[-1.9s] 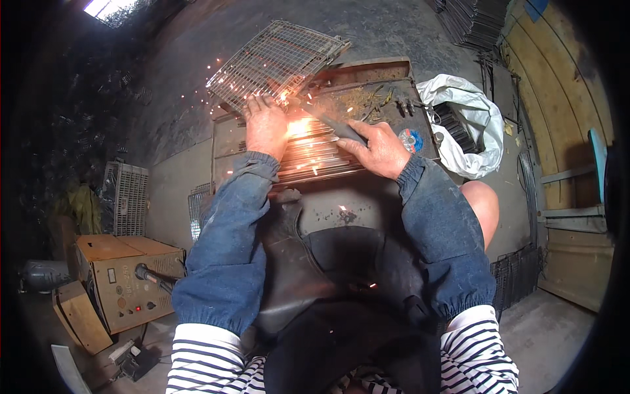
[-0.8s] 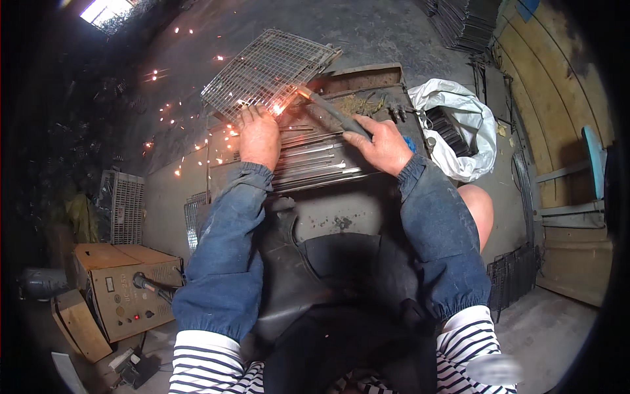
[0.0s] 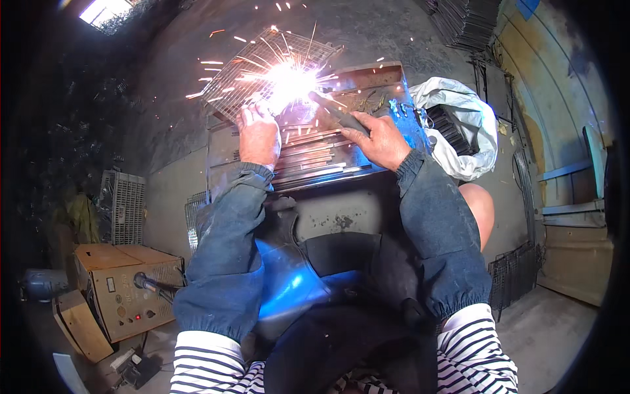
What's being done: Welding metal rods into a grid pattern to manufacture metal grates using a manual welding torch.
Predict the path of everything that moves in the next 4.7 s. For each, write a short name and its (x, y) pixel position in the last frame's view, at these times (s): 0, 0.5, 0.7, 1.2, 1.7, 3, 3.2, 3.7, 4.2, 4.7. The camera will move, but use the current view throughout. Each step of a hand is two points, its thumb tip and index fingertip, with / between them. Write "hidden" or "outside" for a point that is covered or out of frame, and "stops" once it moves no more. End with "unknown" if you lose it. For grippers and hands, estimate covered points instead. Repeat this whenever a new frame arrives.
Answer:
wire mesh grate with crossbars: (268, 73) (268, 74) (267, 74) (266, 73) (265, 74) (252, 81) (252, 81) (257, 86) (254, 88) (254, 68)
welding torch: (341, 113) (342, 112) (341, 113) (343, 115) (363, 105) (363, 113) (364, 109) (373, 144) (361, 98) (357, 117)
metal welding jig frame: (270, 79) (270, 79) (269, 80) (269, 80) (263, 82) (260, 83) (258, 81) (245, 90) (226, 106) (226, 106)
left hand: (266, 121)/(256, 101) (263, 123)/(255, 105) (262, 124)/(254, 105) (264, 123)/(256, 105) (300, 118)/(281, 100) (291, 109)/(286, 92) (289, 109)/(286, 88) (213, 100)/(195, 102) (210, 105)/(213, 110) (203, 94)/(212, 88)
right hand: (347, 132)/(349, 121) (349, 130)/(354, 114) (347, 131)/(353, 115) (347, 131)/(351, 122) (370, 128)/(375, 113) (366, 131)/(370, 118) (369, 129)/(375, 114) (381, 157)/(384, 140) (373, 121)/(377, 98) (375, 119)/(378, 80)

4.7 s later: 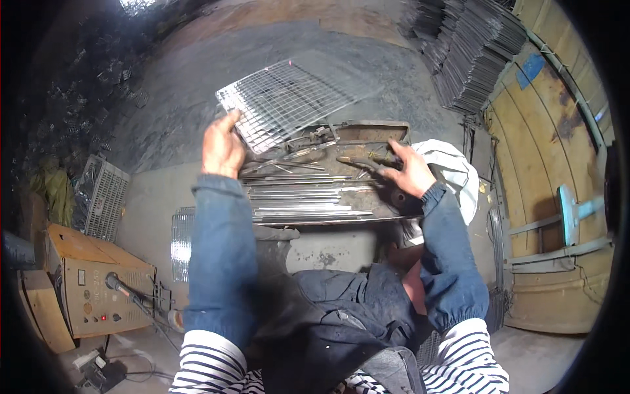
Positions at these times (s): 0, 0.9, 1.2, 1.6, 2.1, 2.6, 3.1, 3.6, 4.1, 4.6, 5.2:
wire mesh grate with crossbars: (290, 101) (401, 183) (373, 152) (284, 131) (285, 144) (290, 146) (297, 146) (296, 143) (297, 124) (288, 141) (296, 145)
welding torch: (372, 167) hidden hidden (368, 174) (380, 175) (390, 176) (420, 179) (382, 208) (392, 218) (380, 206) (378, 204)
metal welding jig frame: (281, 133) (281, 133) (281, 133) (281, 133) (281, 133) (288, 124) (288, 131) (292, 127) (288, 124) stops
left hand: (236, 112)/(245, 108) (313, 224)/(327, 230) (289, 201)/(302, 205) (236, 194)/(274, 217) (283, 124)/(254, 121) (321, 130)/(288, 124) (313, 133)/(290, 122) (311, 135)/(288, 123) (311, 133)/(288, 121) (296, 125)/(284, 119) (313, 135)/(288, 123)
right hand: (384, 171)/(393, 138) (429, 138)/(444, 117) (404, 136)/(442, 70) (316, 98)/(327, 68) (339, 119)/(334, 100) (406, 192)/(407, 179) (422, 214)/(428, 184) (389, 234)/(392, 204) stops

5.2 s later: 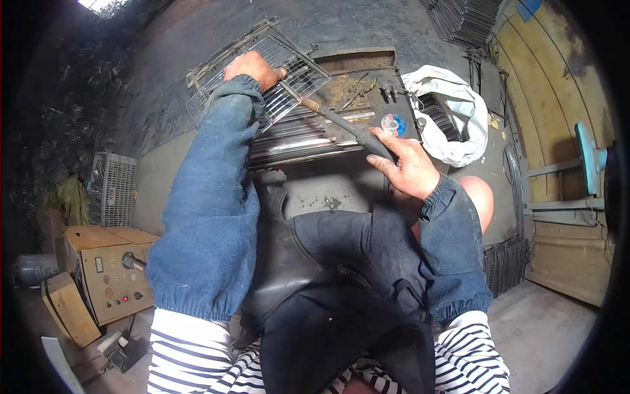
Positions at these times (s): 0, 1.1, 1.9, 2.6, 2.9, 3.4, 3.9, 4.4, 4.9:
wire mesh grate with crossbars: (270, 87) (262, 93) (247, 101) (259, 99) (256, 99) (254, 91) stops
welding torch: (356, 132) (370, 124) (341, 111) (372, 112) (381, 129) (337, 149) stops
left hand: (285, 73)/(259, 67) (269, 65)/(248, 69) (209, 116)/(212, 120) (211, 113)/(214, 118) (205, 113)/(207, 120) (202, 111)/(198, 115) (201, 110)/(201, 113) stops
right hand: (373, 161)/(373, 132) (398, 147)/(390, 123) (284, 90)/(280, 59) (395, 124)/(391, 102) (400, 158)/(401, 139) (359, 173)/(355, 147) (347, 172)/(345, 145) stops

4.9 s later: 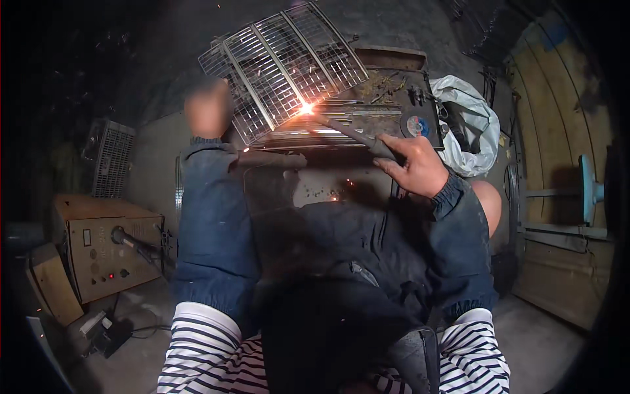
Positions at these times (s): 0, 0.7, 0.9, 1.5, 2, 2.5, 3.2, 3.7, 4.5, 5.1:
wire mesh grate with crossbars: (281, 71) (272, 76) (277, 73) (324, 67) (418, 55) (537, 110) (458, 275) hidden hidden hidden
welding torch: (362, 139) (384, 122) (385, 128) stops
metal welding jig frame: (282, 59) (282, 59) (282, 59) (282, 59) hidden hidden (260, 58) (271, 58) (289, 55) (288, 51)
left hand: (223, 79)/(223, 85) (219, 81)/(221, 87) (216, 79)/(222, 83) (295, 120)/(291, 128) (370, 101)/(358, 110) (521, 127)/(497, 103) (252, 54)/(240, 42) (217, 65)/(191, 64) (241, 73)/(236, 82) (239, 70)/(235, 76)
right hand: (381, 164)/(380, 138) (393, 104)/(394, 77) (357, 75)/(354, 35) (346, 93)/(390, 27) (440, 84)/(486, 49) (509, 111)/(568, 99) (499, 275)/(511, 267) (425, 148)/(411, 124) (327, 109)/(323, 105) (362, 93)/(354, 83)

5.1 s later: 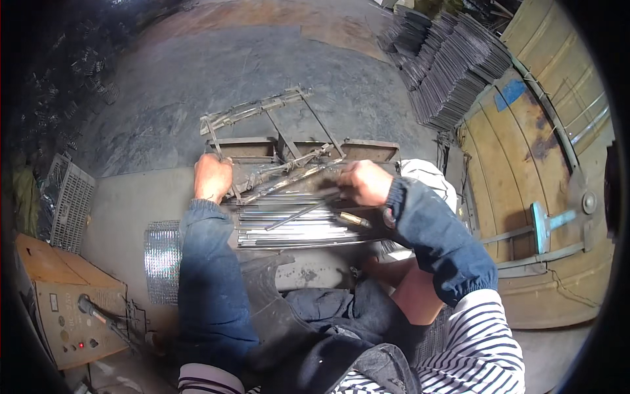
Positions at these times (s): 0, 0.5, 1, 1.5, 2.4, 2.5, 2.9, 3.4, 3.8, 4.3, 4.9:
metal rod: (303, 211) (323, 117) (316, 121) stops
metal rod: hidden hidden (292, 212) (289, 187) (301, 119) (304, 125) (308, 130) (303, 133) stops
metal rod: hidden hidden hidden hidden hidden hidden hidden hidden (274, 209) (276, 226) (288, 130)
right hand: (349, 195)/(342, 186) (344, 137)/(336, 129) (328, 203)/(320, 199) (336, 194)/(322, 184) (304, 131)/(304, 124) (303, 132)/(303, 126) (297, 128)/(295, 115) (310, 242)/(301, 232) (317, 228)/(295, 215) (298, 229)/(301, 219) (281, 124)/(280, 118)

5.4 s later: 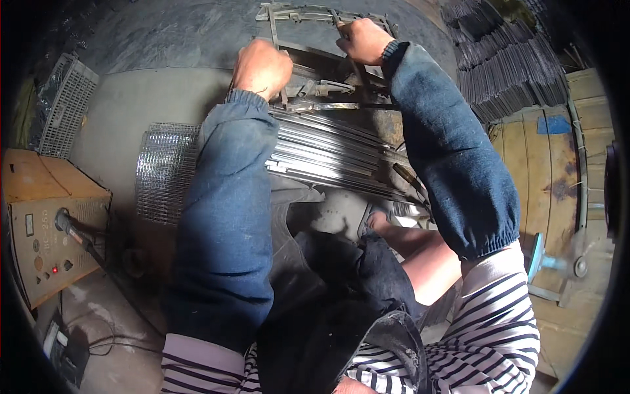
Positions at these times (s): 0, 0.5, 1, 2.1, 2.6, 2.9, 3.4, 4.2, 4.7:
metal welding jig frame: (327, 57) (321, 56) (341, 57) (326, 57) (327, 63) (329, 63) (328, 61) (329, 53) (329, 53)
metal rod: (349, 54) (343, 55) (352, 56) (352, 56) (352, 56) (352, 56) (346, 58) (334, 48) (334, 48)
metal rod: hidden hidden hidden (320, 50) (322, 52) (311, 57) (301, 49) stops
shiny wire mesh sheet: (166, 173) (166, 173) (166, 173) (166, 173) (166, 173) (166, 173) (166, 173) (151, 181) (153, 182)
left hand: (286, 53)/(267, 59) (281, 53)/(263, 59) (285, 53)/(275, 56) (285, 51)/(271, 59) (282, 54)/(267, 63) (282, 53)/(270, 61) (278, 52)/(270, 57) (155, 217)/(148, 222) (152, 226)/(142, 235)
right hand: (340, 42)/(342, 37) (329, 44)/(337, 36) (331, 174)/(321, 163) (313, 47)/(313, 39) (313, 40)/(316, 29) (300, 51)/(307, 43) (339, 63)/(347, 46) (453, 140)/(454, 125) (450, 145)/(454, 130)

